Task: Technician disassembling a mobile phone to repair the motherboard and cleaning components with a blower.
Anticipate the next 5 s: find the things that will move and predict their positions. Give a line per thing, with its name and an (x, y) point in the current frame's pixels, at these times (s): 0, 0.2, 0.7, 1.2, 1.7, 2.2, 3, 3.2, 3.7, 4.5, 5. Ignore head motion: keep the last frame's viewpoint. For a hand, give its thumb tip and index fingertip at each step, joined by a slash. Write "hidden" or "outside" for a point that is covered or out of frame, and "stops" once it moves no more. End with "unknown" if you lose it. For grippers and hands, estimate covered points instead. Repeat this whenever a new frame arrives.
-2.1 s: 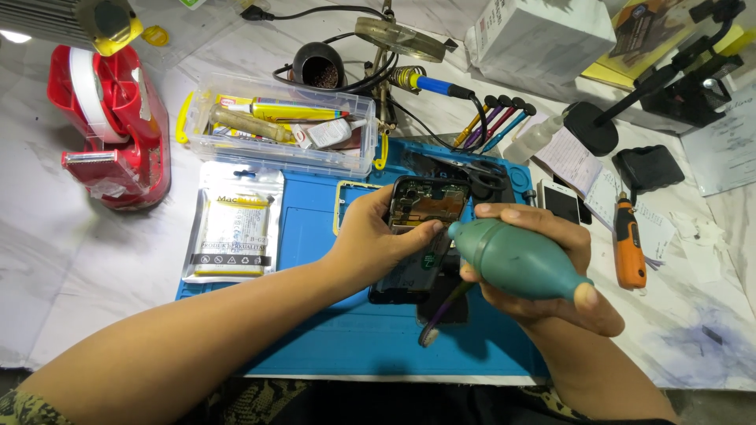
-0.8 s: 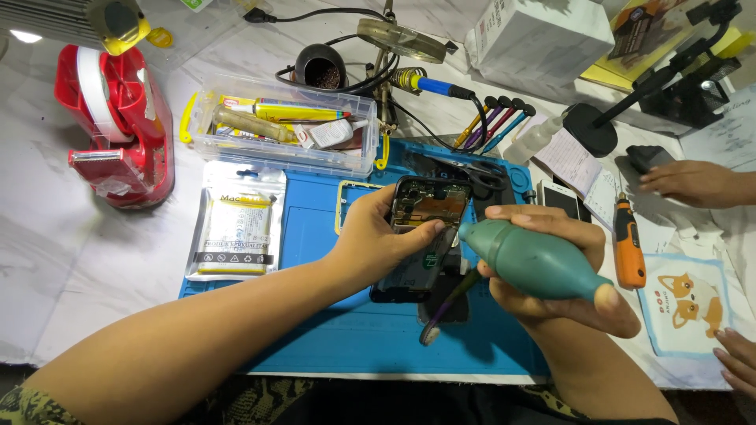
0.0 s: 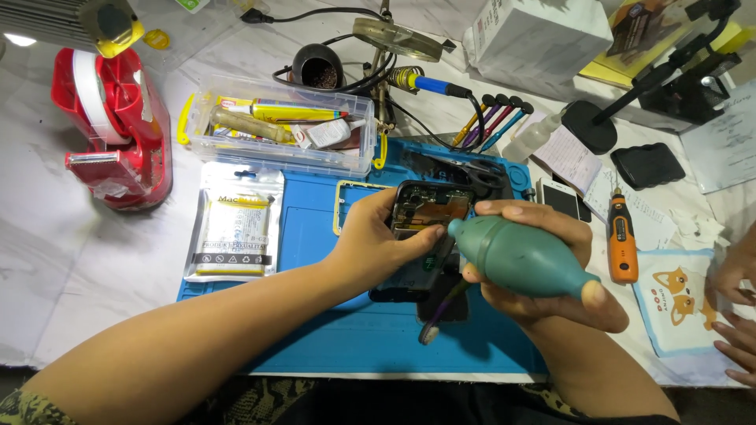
green rubber air blower: (521, 257) (529, 261) (521, 265) (512, 261) (505, 259) (503, 263) (520, 252) (516, 246) (500, 246) (493, 252) (499, 247)
right hand: (469, 257)/(577, 295) (477, 265)/(530, 221) (478, 266)/(523, 230) (479, 288)/(503, 207) (478, 293)/(497, 209) (482, 303)/(494, 216) (477, 272)/(590, 287) (475, 267)/(589, 276) (460, 245)/(566, 278) (441, 266)/(549, 278) (455, 260)/(561, 281)

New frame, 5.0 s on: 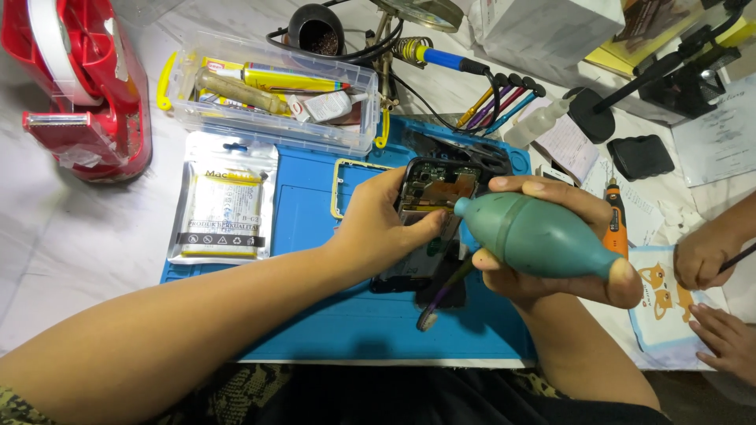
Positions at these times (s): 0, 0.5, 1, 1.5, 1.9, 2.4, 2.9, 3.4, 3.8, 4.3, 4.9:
opened black smartphone: (428, 224) (428, 223) (432, 224) (431, 224) (430, 223) (428, 223) (418, 206) (424, 222) (434, 236) (441, 246) (436, 243)
green rubber air blower: (534, 236) (534, 233) (542, 236) (556, 233) (552, 226) (577, 220) (470, 208) hidden hidden hidden hidden
left hand: (442, 215)/(441, 196) (445, 212)/(440, 192) (448, 216)/(438, 196) (447, 215)/(441, 193) (447, 213)/(443, 194) (445, 212)/(444, 190) (422, 173)/(416, 154) (430, 187)/(425, 175) (451, 208)/(448, 189) (457, 228)/(456, 205) (443, 214)/(446, 196)
right hand: (478, 248)/(612, 277) (477, 239)/(606, 263) (503, 237)/(613, 268) (507, 237)/(643, 266) (492, 230)/(645, 250) (521, 241)/(672, 254) (447, 235)/(454, 167) (440, 261)/(421, 245) (475, 220)/(474, 192) (472, 229)/(477, 217) (474, 215)/(469, 208)

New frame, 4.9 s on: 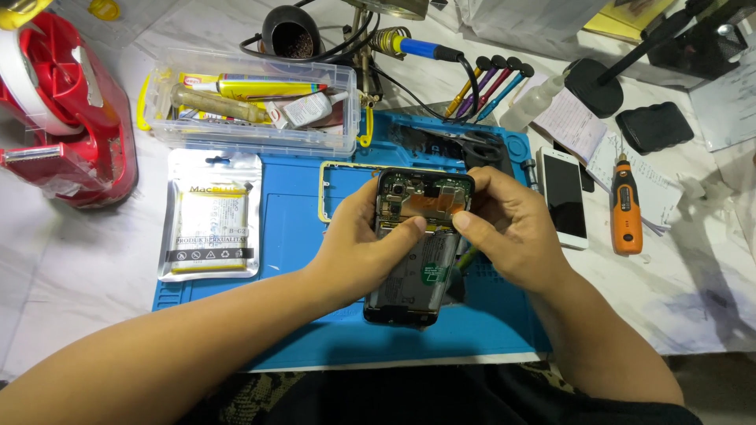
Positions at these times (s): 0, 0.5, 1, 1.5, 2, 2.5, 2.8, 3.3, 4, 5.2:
left hand: (421, 216)/(425, 195) (430, 223)/(428, 197) (431, 224)/(427, 197) (430, 229)/(429, 200) (429, 229)/(427, 201) (429, 228)/(429, 201) (428, 232)/(428, 201) (428, 232)/(426, 200) (413, 228)/(426, 197) (429, 232)/(433, 205)
right hand: (454, 214)/(449, 207) (454, 220)/(448, 213) (454, 217)/(445, 212) (455, 222)/(450, 216) (457, 221)/(452, 216) (458, 220)/(453, 215) (452, 223)/(448, 217) (455, 225)/(450, 217) (456, 220)/(452, 218) (444, 231)/(455, 213)

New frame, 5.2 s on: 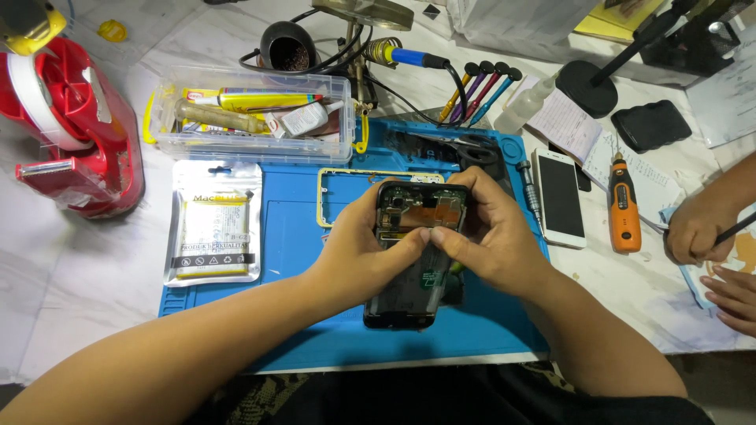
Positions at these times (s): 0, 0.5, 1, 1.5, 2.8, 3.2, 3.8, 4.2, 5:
opened black smartphone: (413, 253) (409, 254) (395, 230) (419, 207) (423, 223) (423, 219) (419, 215) (418, 216) (411, 214)
left hand: (419, 230)/(423, 204) (421, 228)/(418, 200) (399, 194)/(394, 173) (428, 264)/(439, 181) (431, 221)/(423, 148) (432, 217)/(419, 144) (429, 213)/(420, 135) (430, 215)/(420, 142) (425, 209)/(410, 141)
right hand: (433, 228)/(444, 211) (434, 228)/(438, 207) (421, 220)/(422, 193) (429, 217)/(429, 195) (443, 229)/(467, 135) (442, 228)/(462, 133) (436, 225)/(463, 132) (435, 227)/(460, 138) (431, 219)/(449, 135)

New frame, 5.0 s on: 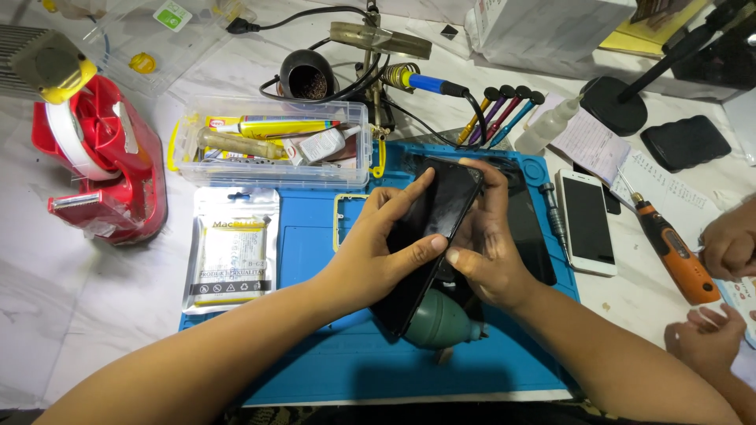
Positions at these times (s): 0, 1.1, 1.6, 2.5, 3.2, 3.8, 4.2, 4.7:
opened black smartphone: (428, 246) (429, 244) (429, 244) (433, 251) stops
left hand: (442, 242)/(427, 170) (442, 241)/(434, 172) (442, 240)/(432, 172) (445, 249)/(439, 180) (451, 255)/(444, 183) (450, 255)/(443, 184) (450, 254)/(444, 181) (442, 251)/(433, 178)
right hand: (449, 252)/(467, 163) (451, 247)/(468, 165) (451, 250)/(467, 167) (453, 258)/(473, 175) (459, 264)/(483, 180) (459, 263)/(481, 180) (459, 263)/(483, 177) (456, 270)/(484, 185)

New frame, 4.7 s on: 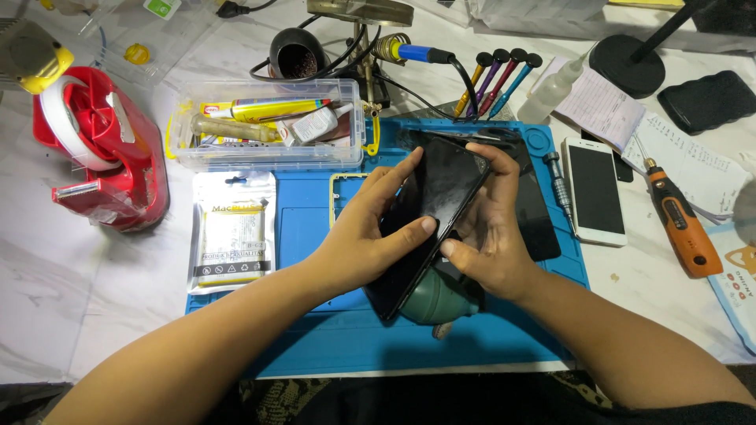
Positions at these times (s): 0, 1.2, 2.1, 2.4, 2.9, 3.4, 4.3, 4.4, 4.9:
left hand: (430, 222)/(420, 149) (444, 251)/(422, 149) stops

